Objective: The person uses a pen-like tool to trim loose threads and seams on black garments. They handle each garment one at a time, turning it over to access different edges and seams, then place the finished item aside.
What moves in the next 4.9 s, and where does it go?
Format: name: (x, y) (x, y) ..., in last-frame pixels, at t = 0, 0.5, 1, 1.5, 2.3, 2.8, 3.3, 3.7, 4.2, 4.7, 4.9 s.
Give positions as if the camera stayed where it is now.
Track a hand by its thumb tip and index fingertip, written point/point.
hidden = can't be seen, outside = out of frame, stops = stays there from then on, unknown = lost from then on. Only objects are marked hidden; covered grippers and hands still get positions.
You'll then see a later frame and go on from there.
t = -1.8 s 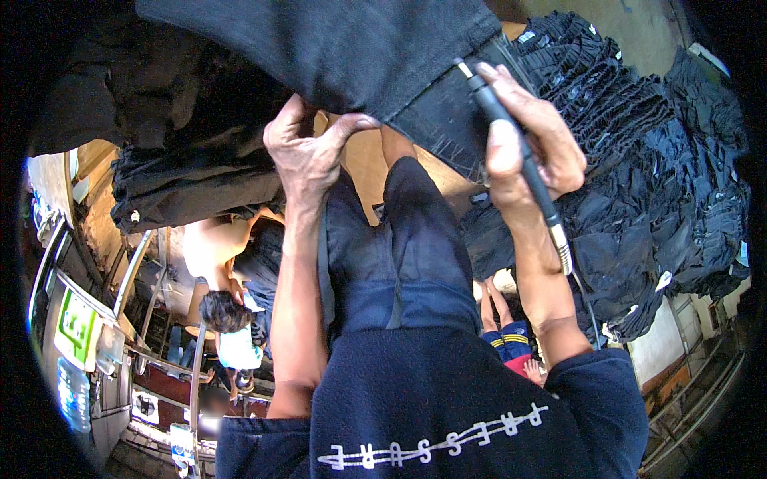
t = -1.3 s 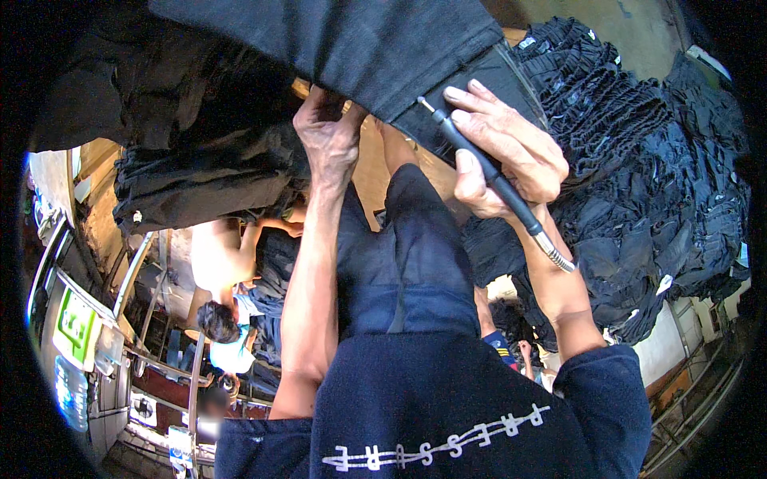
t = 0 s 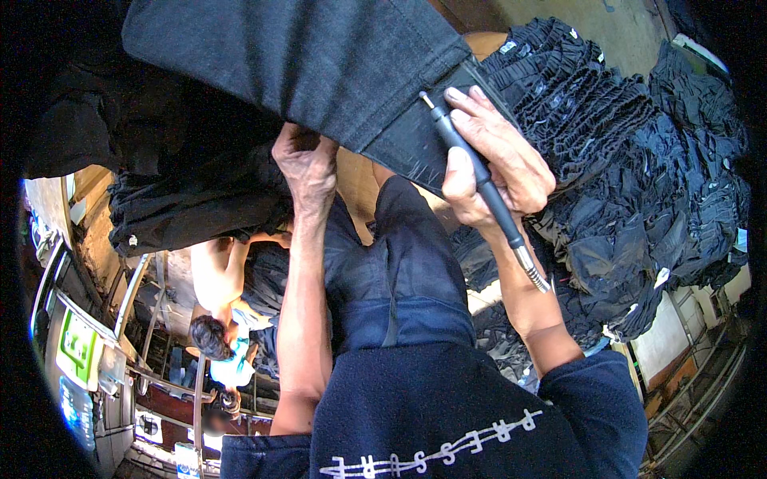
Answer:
black pen-like rotary tool: (479, 177) (497, 129) (540, 65) (473, 188) (469, 187) (480, 173) (481, 169) (469, 179) (460, 183) (495, 162) (577, 142)
black shorts: (312, 66) (309, 47) (324, 44) (322, 63) (318, 69) (319, 68) (319, 67) (324, 66) (327, 65) (326, 54) (253, 8)
left hand: (331, 122)/(324, 111) (340, 120)/(331, 107) (344, 122)/(334, 98) (340, 122)/(330, 107) (332, 119)/(325, 108) (336, 118)/(327, 111) (335, 115)/(327, 112) (340, 113)/(330, 103) (339, 113)/(330, 104) (344, 119)/(333, 108) (304, 149)/(279, 117)
right hand: (455, 146)/(458, 109) (441, 110)/(452, 94) (497, 17)/(501, 4) (437, 160)/(441, 131) (441, 156)/(438, 126) (454, 143)/(457, 110) (450, 142)/(457, 110) (442, 152)/(441, 122) (435, 157)/(428, 129) (476, 124)/(483, 89) (594, 103)/(567, 64)

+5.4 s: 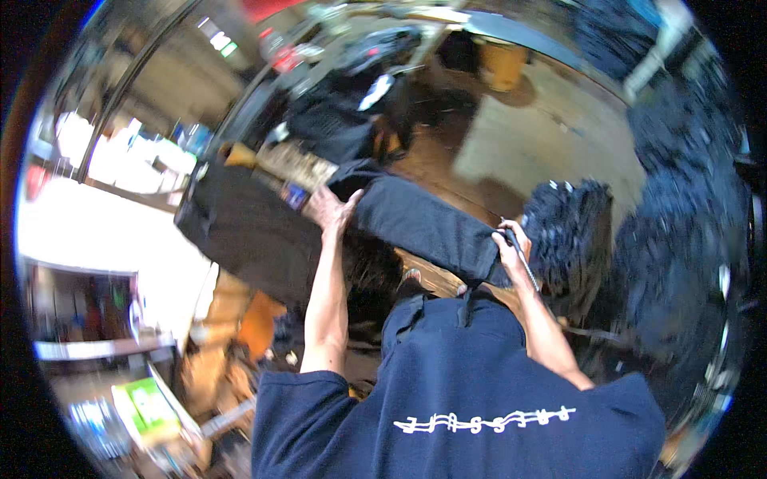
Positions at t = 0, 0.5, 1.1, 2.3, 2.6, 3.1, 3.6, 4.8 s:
black pen-like rotary tool: (519, 254) (543, 283) (569, 303) (502, 282) (501, 290) (505, 297) (575, 295) (586, 291)
black shorts: (413, 225) (453, 235) (523, 294) (314, 371) (317, 355) (328, 354) (321, 350) (321, 350)
left hand: (358, 193)/(320, 184) (376, 195)/(379, 195) (494, 295)/(488, 295) (286, 361)/(261, 376) (305, 330)/(293, 363) (290, 314)/(301, 336) (398, 380)/(392, 376) (521, 233)/(526, 205)
right hand: (494, 234)/(500, 225) (546, 266)/(547, 259) (559, 290)/(566, 285) (471, 263)/(471, 256) (478, 270)/(478, 263) (484, 272)/(482, 265) (565, 270)/(567, 269) (586, 277)/(595, 271)

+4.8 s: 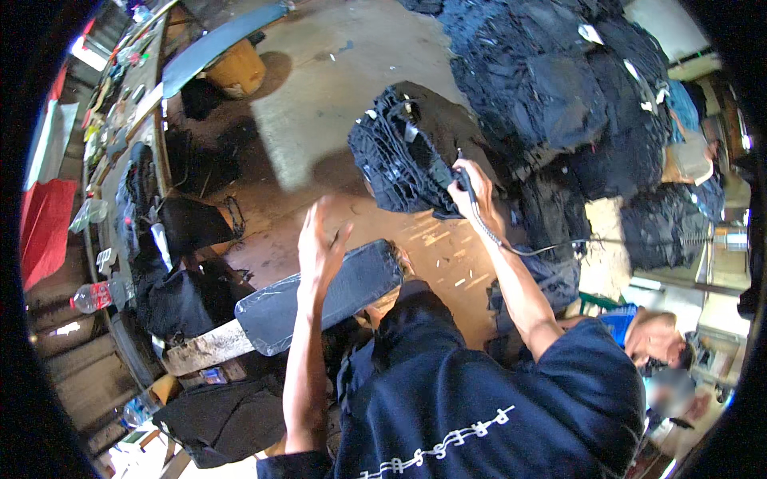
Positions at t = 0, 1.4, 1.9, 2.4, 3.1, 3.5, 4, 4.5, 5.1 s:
black pen-like rotary tool: (469, 192) (337, 278) (370, 262) (320, 277) (286, 327) stops
black shorts: (443, 132) (312, 282) (316, 271) (320, 268) (308, 264) (306, 261) (304, 257) (304, 261) (306, 266)
left hand: (356, 228)/(334, 202) (261, 346)/(238, 331) (270, 314)/(249, 313) (268, 322)/(241, 323) (268, 328)/(242, 323) (269, 328)/(242, 323) (270, 328)/(241, 324) stops
right hand: (456, 179)/(459, 167) (319, 293)/(309, 268) (339, 275)/(336, 250) (300, 276)/(293, 262) (276, 327)/(264, 324) (276, 327)/(264, 324) (277, 326)/(264, 322) stops

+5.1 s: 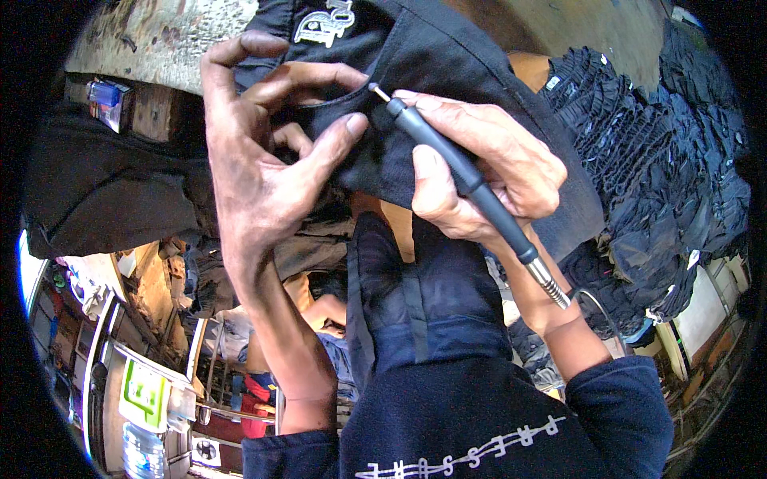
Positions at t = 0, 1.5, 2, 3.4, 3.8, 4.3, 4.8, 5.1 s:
black pen-like rotary tool: (467, 180) (487, 147) (485, 143) (584, 207) (526, 173) (528, 123) (516, 157) (482, 125)
black shorts: (455, 78) (414, 116) (408, 117) (476, 145) (467, 128) (430, 111) (403, 105) (382, 103)
left hand: (362, 116)/(283, 40) (356, 124)/(294, 50) (351, 125)/(293, 48) (348, 122)/(204, 51) (374, 58)/(355, 20) (319, 51)/outside (391, 3)/outside outside
right hand: (423, 135)/(425, 100) (435, 105)/(448, 69) (433, 101)/(446, 65) (578, 159)/(583, 143) (497, 122)/(553, 100) (481, 65)/(507, 52) (473, 129)/(480, 93) (434, 97)/(433, 60)

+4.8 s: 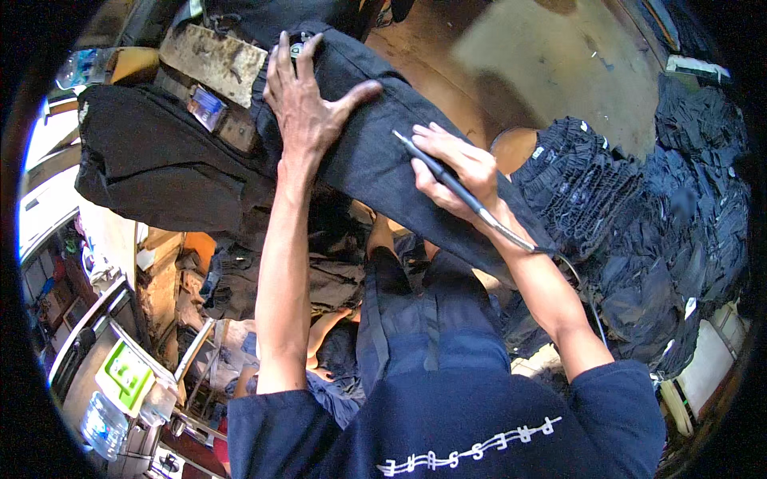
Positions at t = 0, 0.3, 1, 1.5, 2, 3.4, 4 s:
black pen-like rotary tool: (447, 180) (424, 160) (415, 154) (419, 157) (431, 161) (505, 185) (486, 158)
black shorts: (383, 150) (372, 148) (365, 153) (363, 156) (369, 155) (407, 171) (378, 148)
left hand: (381, 90)/(323, 34) (365, 78)/(316, 38) (360, 74)/(310, 38) (356, 74)/(308, 37) (357, 74)/(309, 38) (355, 78)/(332, 50) (316, 51)/(286, 52)
right hand: (421, 163)/(422, 141) (400, 145)/(397, 123) (391, 140)/(386, 120) (395, 143)/(390, 123) (406, 147)/(402, 128) (474, 155)/(478, 145) (442, 152)/(458, 129)

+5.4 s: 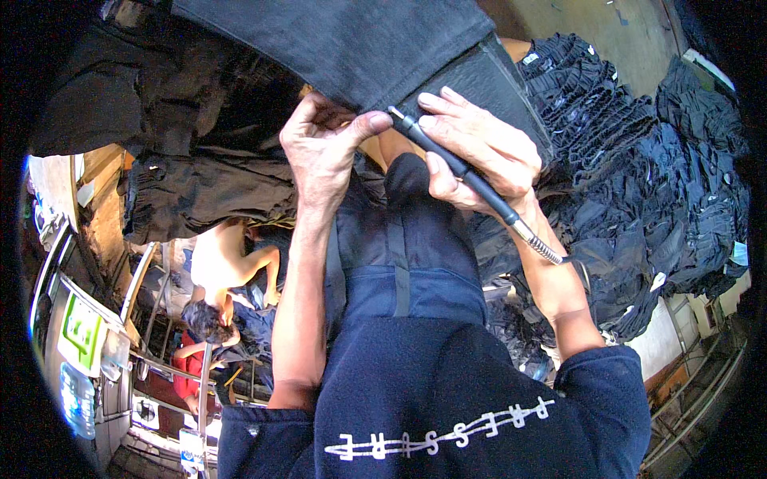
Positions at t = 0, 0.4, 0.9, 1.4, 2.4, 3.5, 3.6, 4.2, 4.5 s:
black pen-like rotary tool: (465, 172) (465, 171) (467, 167) (472, 161) (487, 152) (481, 170) (481, 162) (495, 148) (501, 144)
black shorts: (360, 42) (362, 48) (360, 54) (359, 58) (357, 56) (354, 66) (355, 60) (353, 52) (353, 50)
left hand: (383, 113)/(354, 106) (383, 110)/(352, 100) (380, 114)/(348, 97) (377, 115)/(346, 97) (368, 117)/(348, 101) (358, 121)/(349, 104) stops
right hand: (435, 149)/(428, 124) (436, 146)/(430, 122) (437, 140)/(434, 115) (444, 134)/(442, 107) (457, 123)/(460, 97) (453, 138)/(451, 111) (454, 135)/(452, 108) (467, 118)/(473, 89) (475, 113)/(482, 86)

